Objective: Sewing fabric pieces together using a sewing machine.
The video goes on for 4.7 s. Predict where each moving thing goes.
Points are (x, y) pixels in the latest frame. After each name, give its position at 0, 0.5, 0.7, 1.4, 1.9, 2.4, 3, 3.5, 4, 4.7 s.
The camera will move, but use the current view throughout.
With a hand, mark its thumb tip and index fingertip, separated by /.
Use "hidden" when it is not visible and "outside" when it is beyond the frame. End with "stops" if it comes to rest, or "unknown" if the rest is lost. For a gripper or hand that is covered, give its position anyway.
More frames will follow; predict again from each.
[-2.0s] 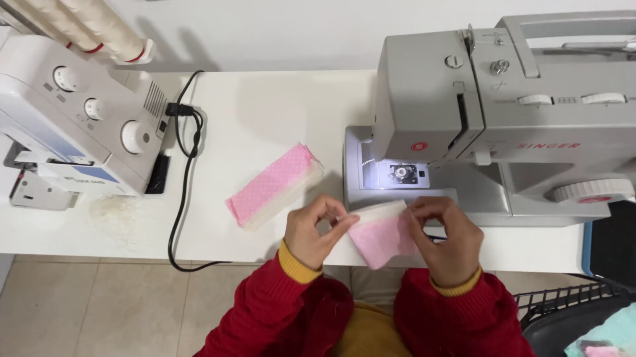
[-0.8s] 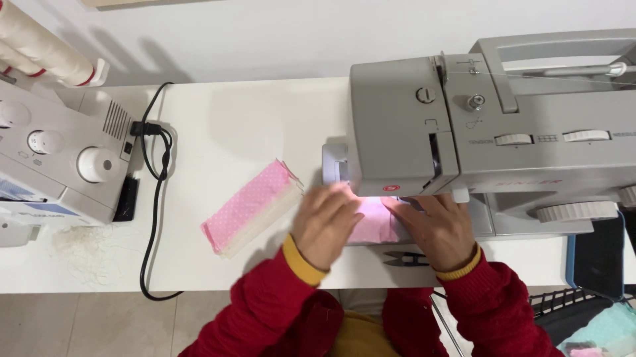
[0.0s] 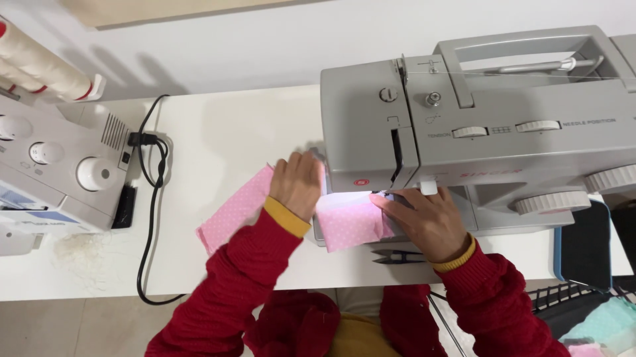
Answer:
small pink dotted fabric piece with white edge: (351, 219) (349, 218) (350, 218) (350, 218) (355, 206) (354, 203) (352, 205) stops
left hand: (304, 173)/(309, 165) (280, 160)/(284, 150) (322, 169)/(320, 161) (289, 178)/(260, 136) (365, 224)/(360, 200) (361, 218)/(366, 194) (360, 227)/(375, 206) (369, 225)/(362, 214) (363, 221)/(364, 216) (351, 221)/(355, 211)
right hand: (400, 208)/(377, 197) (396, 212)/(377, 197) (396, 211)/(375, 195) (393, 211)/(376, 193) (387, 203)/(387, 197) (409, 193)/(404, 176) (417, 159)/(417, 143) (400, 227)/(381, 215) (400, 234)/(374, 221) (394, 219)/(374, 210)

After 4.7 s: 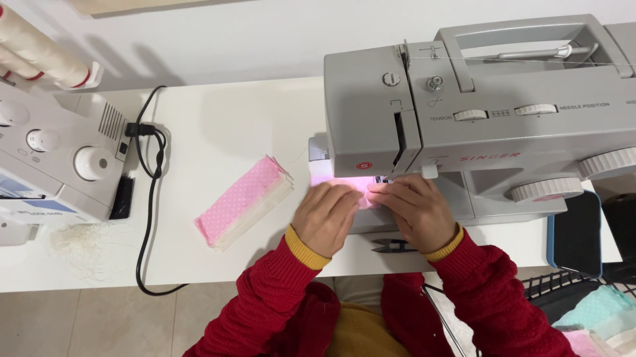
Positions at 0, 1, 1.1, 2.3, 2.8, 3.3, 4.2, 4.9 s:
left hand: (352, 206)/(357, 196) (356, 215)/(369, 190) (355, 213)/(369, 189) (354, 214)/(370, 194) (357, 210)/(361, 187) (355, 210)/(358, 181) (350, 201)/(354, 184) (337, 193)/(346, 184)
right hand: (395, 204)/(375, 196) (459, 184)/(437, 169) (457, 182)/(432, 168) (403, 196)/(384, 185) (391, 196)/(372, 181) (396, 199)/(374, 183) (394, 195)/(378, 181) (378, 189)/(381, 183)

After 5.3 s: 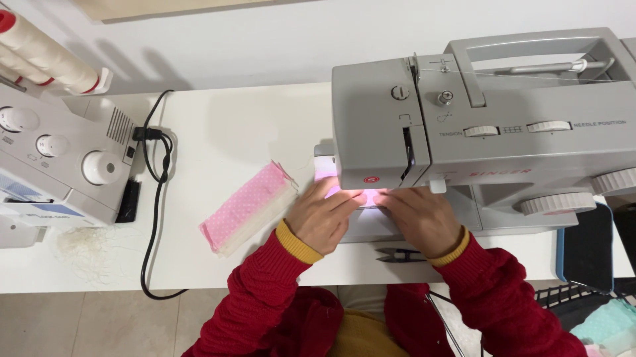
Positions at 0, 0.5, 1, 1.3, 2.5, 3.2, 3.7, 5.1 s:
small pink dotted fabric piece with white edge: (356, 193) (354, 191) (349, 188) (342, 181) (326, 157) (325, 157) (325, 158) (360, 206)
left hand: (341, 214)/(359, 198) (349, 215)/(364, 197) (348, 208)/(363, 189) (348, 202)/(363, 184) (349, 196)/(356, 184) (349, 197)/(362, 182) (353, 200)/(352, 168) (334, 179)/(330, 176)
right hand: (391, 207)/(383, 199) (398, 209)/(384, 196) (387, 206)/(381, 191) (386, 202)/(383, 189) (447, 203)/(431, 191) (454, 204)/(438, 190) (458, 187)/(444, 195) (406, 267)/(402, 251)

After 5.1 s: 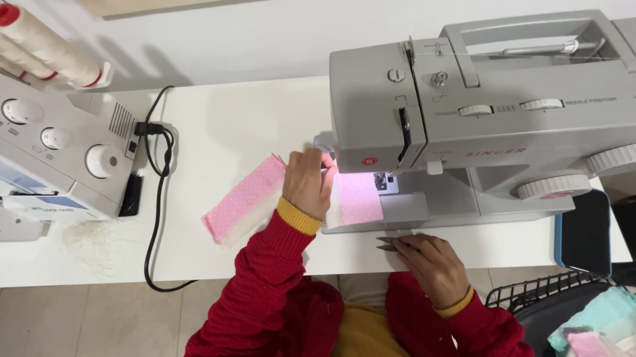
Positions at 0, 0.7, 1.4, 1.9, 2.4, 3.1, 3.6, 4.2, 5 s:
small pink dotted fabric piece with white edge: (357, 197) (323, 219) (326, 243) (300, 240) (290, 250) (293, 253) (296, 251) (297, 251) (361, 213)
black thread snips: (397, 244) (366, 205) (344, 240) (308, 268) (276, 259) (278, 256) (374, 257) (385, 250) (385, 250)
left hand: (330, 170)/(327, 168) (299, 215)/(285, 204) (307, 246)/(293, 230) (263, 249)/(268, 260) (259, 266)/(258, 265) (230, 272)/(236, 264) (90, 253)/(92, 225) (287, 276)/(285, 274) (373, 199)/(364, 191)
right hand: (402, 255)/(398, 239) (364, 208)/(378, 200) (330, 247)/(331, 222) (322, 244)/(302, 237) (281, 263)/(283, 245) (279, 264)/(291, 250) (372, 262)/(369, 235) (299, 292)/(297, 258) (383, 231)/(383, 215)

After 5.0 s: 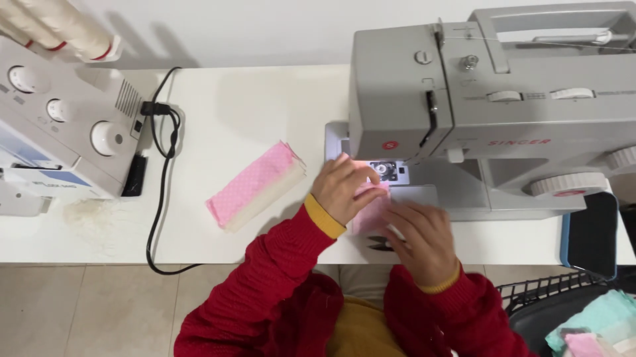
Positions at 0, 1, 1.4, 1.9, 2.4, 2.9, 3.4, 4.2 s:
small pink dotted fabric piece with white edge: (370, 206) (369, 203) (370, 203) (371, 203) (368, 192) (370, 187) (368, 184) (363, 185)
left hand: (384, 192)/(376, 184) (351, 163)/(350, 141) (352, 159)/(350, 148) (314, 134)/(318, 129) (312, 162)/(316, 133) (367, 196)/(375, 169) (363, 205)/(379, 170) (364, 227)/(368, 188)
right hand: (393, 225)/(394, 208) (391, 210)/(389, 194) (392, 211)/(390, 193) (392, 214)/(390, 195) (383, 208)/(385, 186) (402, 183)/(403, 168) (431, 149)/(428, 134) (406, 216)/(389, 194)

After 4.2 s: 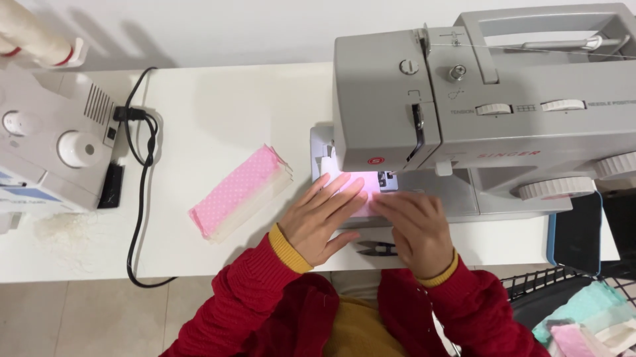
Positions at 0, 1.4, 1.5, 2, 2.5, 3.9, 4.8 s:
small pink dotted fabric piece with white edge: (355, 188) (352, 188) (351, 187) (353, 188) (355, 187) (350, 181) (327, 148)
left hand: (356, 235)/(360, 194) (359, 241)/(373, 208) (359, 242)/(374, 208) (361, 243)/(377, 210) (362, 248)/(371, 214) (350, 231)/(360, 189) (351, 206)/(354, 173)
right hand: (401, 222)/(382, 200) (454, 196)/(432, 178) (455, 195)/(433, 176) (458, 195)/(435, 178) (397, 212)/(380, 199) (387, 208)/(379, 193) (463, 196)/(441, 174)

